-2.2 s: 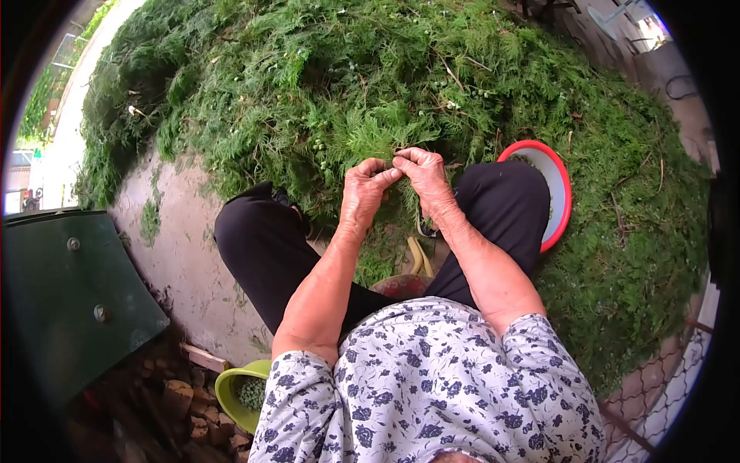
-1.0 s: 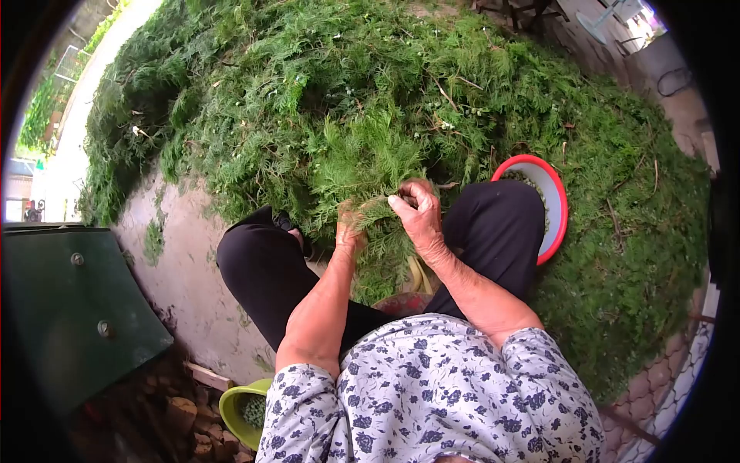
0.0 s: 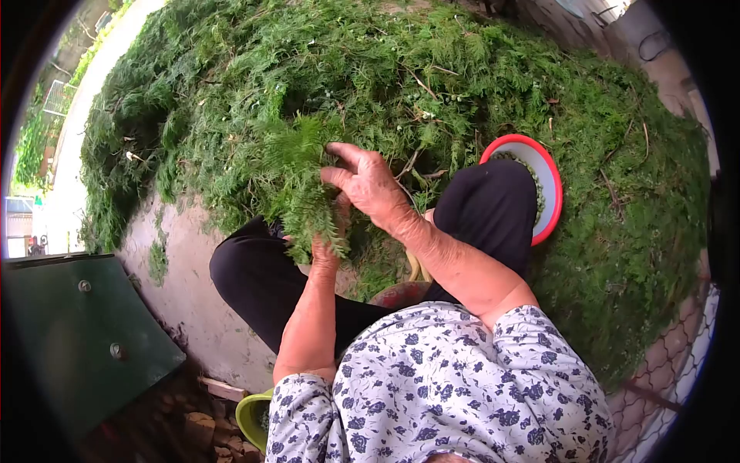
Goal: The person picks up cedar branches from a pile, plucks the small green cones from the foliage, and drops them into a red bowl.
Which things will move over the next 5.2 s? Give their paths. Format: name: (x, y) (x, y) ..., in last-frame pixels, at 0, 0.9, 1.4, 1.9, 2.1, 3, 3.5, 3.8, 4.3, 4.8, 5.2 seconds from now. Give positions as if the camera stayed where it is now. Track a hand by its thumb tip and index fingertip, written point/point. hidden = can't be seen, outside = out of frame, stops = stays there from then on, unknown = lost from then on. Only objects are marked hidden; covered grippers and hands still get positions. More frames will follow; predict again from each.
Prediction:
small cedar sprig: (303, 185) (300, 183) (340, 231) hidden hidden hidden hidden hidden hidden hidden hidden
handful of green cones: hidden hidden (249, 229) (249, 215) (267, 209) (302, 200) (308, 202) (305, 206) (319, 191) stops
left hand: (317, 212)/(322, 201) (260, 194)/(273, 197) (223, 227)/(237, 213) (212, 226)/(232, 195) (228, 216)/(253, 184) (261, 200)/(300, 173) (267, 197)/(310, 176) (264, 199)/(310, 175) (266, 201)/(311, 173) (270, 199)/(306, 182) (311, 198)/(314, 197)
right hand: (335, 165)/(335, 149) (377, 175)/(371, 167) (332, 161)/(335, 159) (288, 174)/(284, 182) (290, 200)/(288, 191) (314, 193)/(310, 182) (313, 196)/(304, 190) (308, 191)/(308, 187) (314, 184)/(309, 175) (318, 205)/(314, 191) (323, 203)/(318, 190)

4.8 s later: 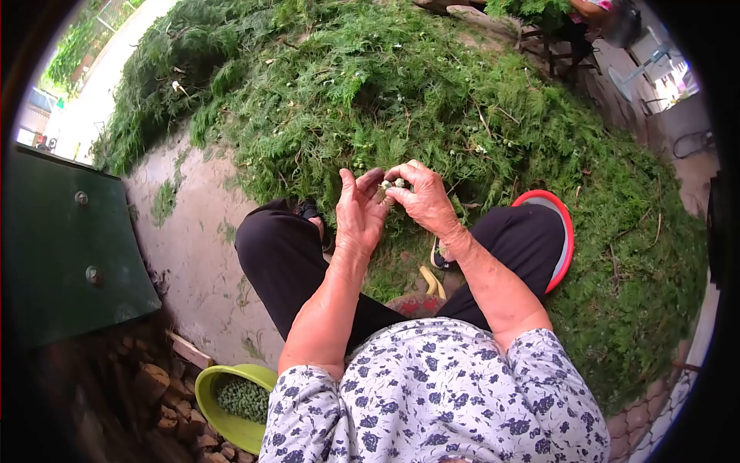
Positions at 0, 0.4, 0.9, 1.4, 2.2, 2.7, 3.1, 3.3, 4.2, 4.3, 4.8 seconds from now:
cedar branch with green cones: hidden hidden hidden hidden hidden hidden hidden (396, 182) (387, 95) (380, 86) (337, 73)
handful of green cones: (394, 184) (399, 185) (440, 185) (573, 210) hidden hidden hidden hidden hidden hidden hidden
left hand: (343, 172)/(379, 168) (384, 184)/(385, 184) (406, 198)/(406, 201) (412, 236)/(416, 230) (410, 229)/(407, 225) (374, 169)/(375, 172) (330, 84)/(333, 85) (313, 89)/(318, 89) (339, 84)/(342, 84) (346, 78)/(350, 81) (322, 54)/(325, 51)
right hand: (390, 193)/(390, 179) (397, 192)/(395, 179) (437, 180)/(433, 177) (578, 200)/(577, 197) (576, 194)/(574, 193) (491, 135)/(492, 130) (448, 180)/(457, 177) (436, 201)/(449, 199) (428, 106)/(419, 115) (425, 96)/(413, 105) (396, 128)/(389, 134)

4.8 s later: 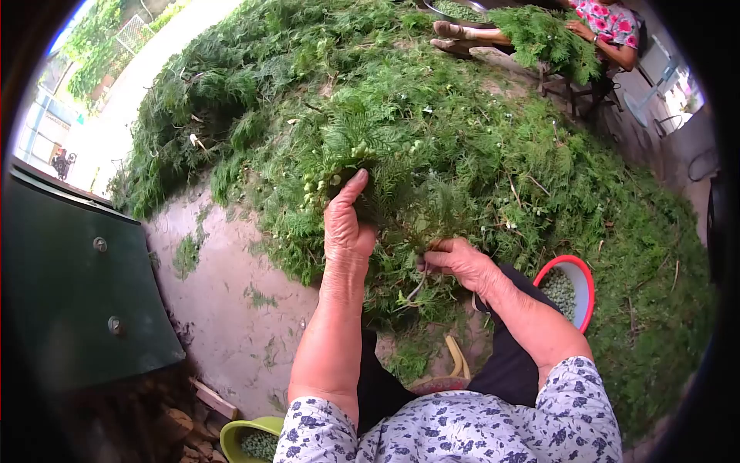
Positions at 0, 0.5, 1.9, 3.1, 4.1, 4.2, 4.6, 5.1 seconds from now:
cedar branch with green cones: (376, 185) (416, 191) (426, 190) (432, 185) (434, 190) stops
left hand: (361, 172)/(363, 162) (425, 187)/(418, 181) (438, 202)/(427, 191) (447, 195)/(438, 183) (448, 204)/(441, 189) (449, 202)/(443, 187) stops
right hand: (436, 244)/(428, 246) (475, 173)/(474, 166) (464, 177)/(455, 172) (465, 177)/(459, 176) (468, 186)/(463, 176) (466, 185)/(465, 176) (483, 174)/(479, 169) (484, 174)/(482, 171)

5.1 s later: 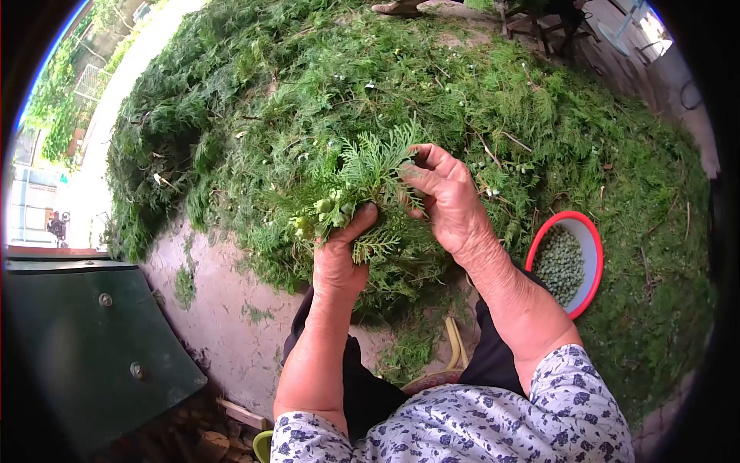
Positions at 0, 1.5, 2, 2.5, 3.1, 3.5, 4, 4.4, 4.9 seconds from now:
cedar branch with green cones: (353, 197) (345, 196) (341, 199) (325, 207) (327, 202) (336, 227) (347, 223) (344, 226) (335, 231)
handful of green cones: hidden (417, 188) (424, 196) (418, 216) (410, 204) (405, 194) (397, 181) (386, 188) (395, 191)
left hand: (370, 210)/(365, 189) (361, 200)/(351, 188) (332, 191)/(335, 210) (282, 199)/(296, 215) (330, 207)/(324, 198) (354, 205)/(355, 202) (352, 208)/(347, 201) stops
right hand: (402, 169)/(402, 163) (390, 182)/(390, 176) (412, 155)/(407, 167) (387, 188)/(389, 199) (359, 217)/(359, 214) (358, 229)/(354, 228) (360, 197)/(374, 170) (365, 195)/(371, 180) (398, 162)/(381, 164)

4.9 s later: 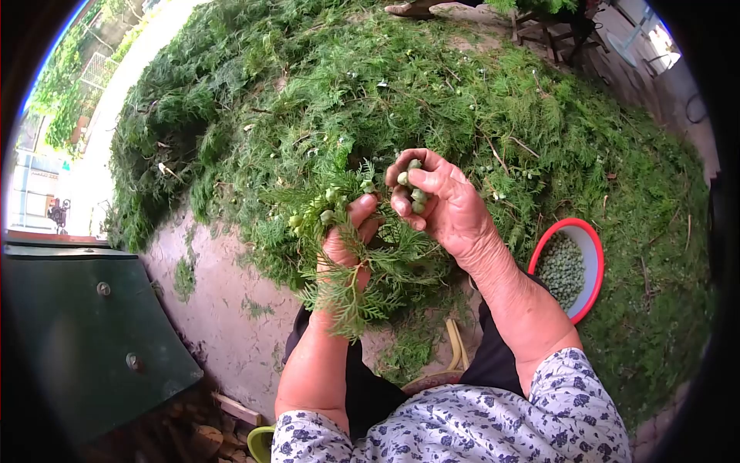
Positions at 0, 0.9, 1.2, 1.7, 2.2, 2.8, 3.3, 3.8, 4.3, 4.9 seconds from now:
cedar branch with green cones: (349, 226) (349, 221) (346, 222) (346, 221) (355, 236) (350, 233) (354, 239) (335, 248) (327, 248) (341, 248)
handful of green cones: (414, 189) (535, 182) (573, 264) hidden hidden hidden hidden hidden hidden hidden
handful of green cones: hidden hidden hidden hidden (399, 189) (403, 201) (405, 207) (447, 208) hidden hidden
left hand: (363, 201)/(363, 199) (301, 183)/(311, 180) (293, 190)/(303, 181) (308, 187)/(320, 181) (372, 213)/(366, 202) (383, 214)/(374, 201) (383, 218)/(386, 212) (331, 207)/(332, 227) (296, 198)/(304, 213) (349, 209)/(362, 206)
right hand: (419, 159)/(401, 161) (536, 168)/(531, 162) (580, 242)/(580, 244) (413, 223)/(406, 199) (405, 203)/(401, 188) (399, 219)/(395, 190) (409, 202)/(396, 195) (433, 173)/(426, 177) (401, 245)/(392, 222) (389, 211)/(387, 203)

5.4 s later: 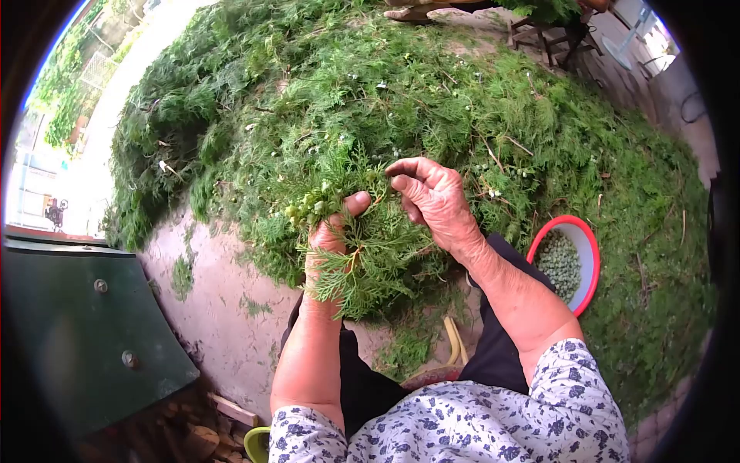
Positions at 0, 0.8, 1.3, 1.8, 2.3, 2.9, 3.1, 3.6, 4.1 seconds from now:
cedar branch with green cones: (345, 226) (352, 225) (351, 227) (363, 230) (366, 241) (386, 275) (381, 285) (338, 279) (427, 379)
handful of green cones: hidden hidden (436, 180) (428, 209) (571, 220) hidden hidden hidden hidden
left hand: (362, 197)/(361, 193) (377, 198)/(373, 192) (375, 196)/(372, 193) (389, 202)/(384, 198) (314, 190)/(330, 197) (310, 232)/(321, 241) (312, 239)/(327, 252) (262, 255)/(260, 266) (454, 351)/(445, 343)
right hand: (396, 178)/(392, 178) (394, 191)/(400, 179) (430, 152)/(419, 159) (413, 179)/(409, 186) (572, 201)/(563, 203) (551, 275)/(542, 243) (517, 289)/(505, 249) (529, 270)/(524, 265) (490, 368)/(490, 363)

